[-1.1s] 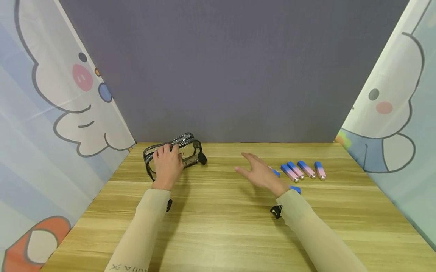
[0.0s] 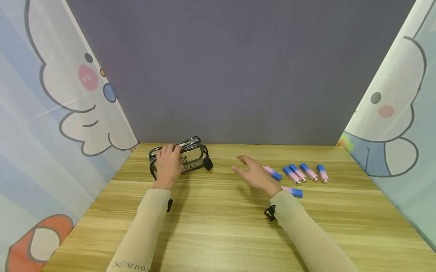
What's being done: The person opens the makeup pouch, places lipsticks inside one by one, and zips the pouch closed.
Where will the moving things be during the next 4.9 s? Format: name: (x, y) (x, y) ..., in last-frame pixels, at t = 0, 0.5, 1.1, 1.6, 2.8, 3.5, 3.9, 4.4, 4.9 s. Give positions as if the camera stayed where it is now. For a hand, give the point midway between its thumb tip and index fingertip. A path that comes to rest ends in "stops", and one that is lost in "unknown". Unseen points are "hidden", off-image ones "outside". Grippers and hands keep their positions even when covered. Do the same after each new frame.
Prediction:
clear makeup pouch with black trim: (179, 158) (182, 159) (185, 160) (190, 162) (199, 166) (202, 167) (204, 168) (207, 168) (209, 169)
left hand: (177, 155) (178, 156) (182, 159) (185, 161) (195, 164) (199, 163) (202, 164) (204, 165) (205, 165)
right hand: (235, 162) (231, 161) (231, 159) (230, 161) (228, 166) (231, 169) (234, 173) (236, 174) (238, 174)

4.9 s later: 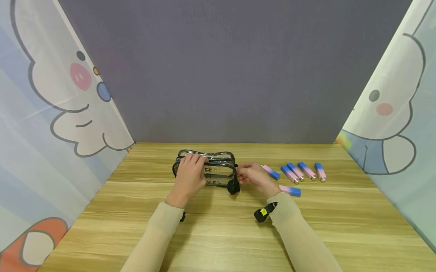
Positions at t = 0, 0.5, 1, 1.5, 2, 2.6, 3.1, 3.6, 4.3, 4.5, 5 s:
left hand: (202, 165) (205, 166) (205, 166) (204, 167) (205, 167) (205, 167) (204, 168) (206, 167) (223, 169) stops

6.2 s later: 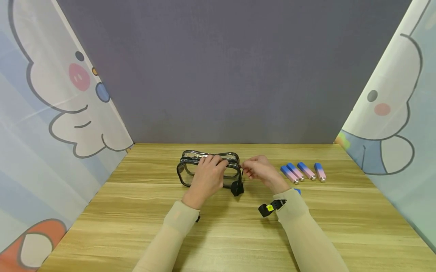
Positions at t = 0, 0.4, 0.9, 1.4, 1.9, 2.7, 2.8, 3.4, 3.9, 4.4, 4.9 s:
right hand: (242, 169) (242, 168) (242, 167) (240, 163) (238, 162) (233, 162) (233, 163) (235, 165) (235, 170) stops

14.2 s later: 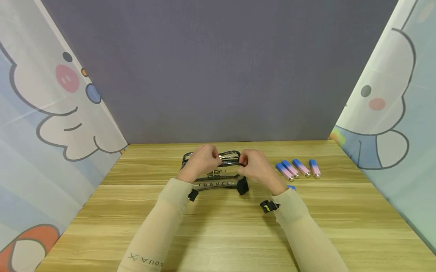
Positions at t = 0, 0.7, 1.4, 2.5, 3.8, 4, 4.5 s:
right hand: (241, 169) (242, 169) (243, 170) (244, 169) (228, 169) (224, 170) (219, 169)

